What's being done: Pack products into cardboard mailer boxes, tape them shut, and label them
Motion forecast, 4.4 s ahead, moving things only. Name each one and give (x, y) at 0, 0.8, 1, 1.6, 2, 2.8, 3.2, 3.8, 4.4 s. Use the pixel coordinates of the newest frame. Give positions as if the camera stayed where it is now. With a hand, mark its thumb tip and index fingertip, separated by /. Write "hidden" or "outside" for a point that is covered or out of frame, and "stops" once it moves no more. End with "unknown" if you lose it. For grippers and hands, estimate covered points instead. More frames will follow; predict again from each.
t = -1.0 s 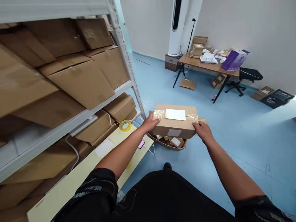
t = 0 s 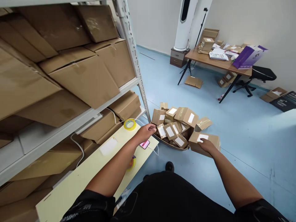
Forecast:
left hand: (157, 130)/(156, 127) (106, 194)/(107, 191) (114, 209)/(115, 204) outside outside unknown
right hand: (199, 143)/(199, 140) (161, 130)/(164, 131) (160, 136)/(162, 137) (144, 185)/(148, 180) outside outside outside unknown

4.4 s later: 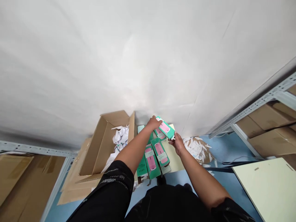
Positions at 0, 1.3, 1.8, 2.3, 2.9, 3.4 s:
green and pink product box: (165, 128) outside outside outside outside outside
left hand: (162, 121)/(156, 119) (253, 209)/(248, 201) (285, 195)/(288, 188) outside outside outside
right hand: (175, 131)/(172, 133) outside outside (295, 206)/outside outside outside

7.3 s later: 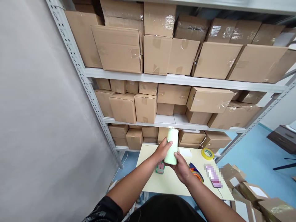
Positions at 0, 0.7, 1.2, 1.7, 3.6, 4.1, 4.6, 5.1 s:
mint green bottle with strap: (172, 146) (179, 144) (175, 145) (173, 146) (178, 149) (178, 150) (178, 147) (180, 144)
left hand: (173, 141)/(173, 140) (181, 138)/(178, 139) (176, 138)/(174, 139) (174, 139)/(173, 138) (182, 148)/(178, 144) (184, 148)/(179, 145) (182, 145)/(179, 143) (183, 141)/(181, 140)
right hand: (175, 151)/(169, 152) (184, 149)/(181, 145) (179, 150)/(176, 148) (175, 151)/(174, 145) unknown

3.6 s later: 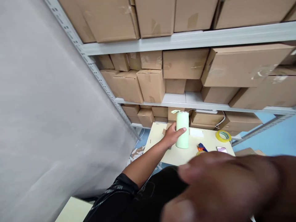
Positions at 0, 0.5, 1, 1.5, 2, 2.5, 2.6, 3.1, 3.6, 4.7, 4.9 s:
mint green bottle with strap: (183, 129) (183, 130) (183, 128) (186, 125) (184, 119) (183, 118) (183, 117) (182, 116) (182, 120) (174, 127) (178, 128)
left hand: (187, 129)/(183, 125) (188, 129)/(184, 125) (186, 126)/(184, 124) (187, 122)/(187, 121) (185, 119)/(184, 116) (183, 115)/(180, 111) (182, 115)/(182, 113) (181, 112)/(182, 111) (187, 128)/(184, 115) (171, 139)/(169, 131) (170, 139)/(169, 130)

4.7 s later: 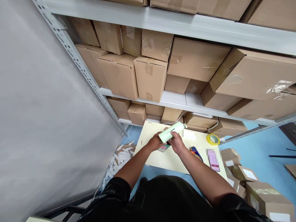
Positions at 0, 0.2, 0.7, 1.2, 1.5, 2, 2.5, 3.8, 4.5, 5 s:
mint green bottle with strap: (172, 132) (175, 133) (170, 132) (172, 134) (170, 136) (169, 138) (168, 141) (166, 143) (165, 142) hidden
left hand: (166, 144)/(164, 134) (165, 143)/(164, 133) (165, 145)/(163, 135) (164, 146)/(163, 134) (164, 146)/(162, 135) (166, 145)/(172, 130) (166, 145)/(170, 139) (162, 146)/(167, 142) (160, 146)/(161, 141) (160, 142)/(161, 131)
right hand: (171, 132)/(171, 130) (172, 135)/(176, 131) (170, 131)/(171, 130) (168, 138)/(173, 133) (167, 139)/(171, 135) (166, 143)/(168, 135) (165, 146)/(168, 140) (166, 149)/(166, 139) (168, 145)/(172, 137) (167, 149)/(164, 141)

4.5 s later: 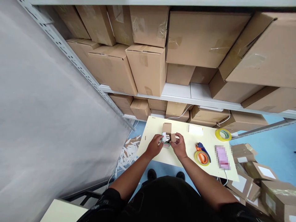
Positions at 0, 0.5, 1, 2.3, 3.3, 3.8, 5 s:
green and pink product box: (166, 139) (167, 139) (166, 140) (166, 140) (152, 117) stops
left hand: (162, 143)/(164, 137) (162, 138)/(164, 127) (162, 144)/(163, 138) (163, 146)/(159, 136) (152, 126)/(152, 120) (151, 127)/(151, 121) unknown
right hand: (171, 141)/(175, 133) (170, 145)/(167, 137) (171, 145)/(171, 139) (170, 146)/(170, 136) (155, 127)/(156, 119) (156, 127)/(156, 121) unknown

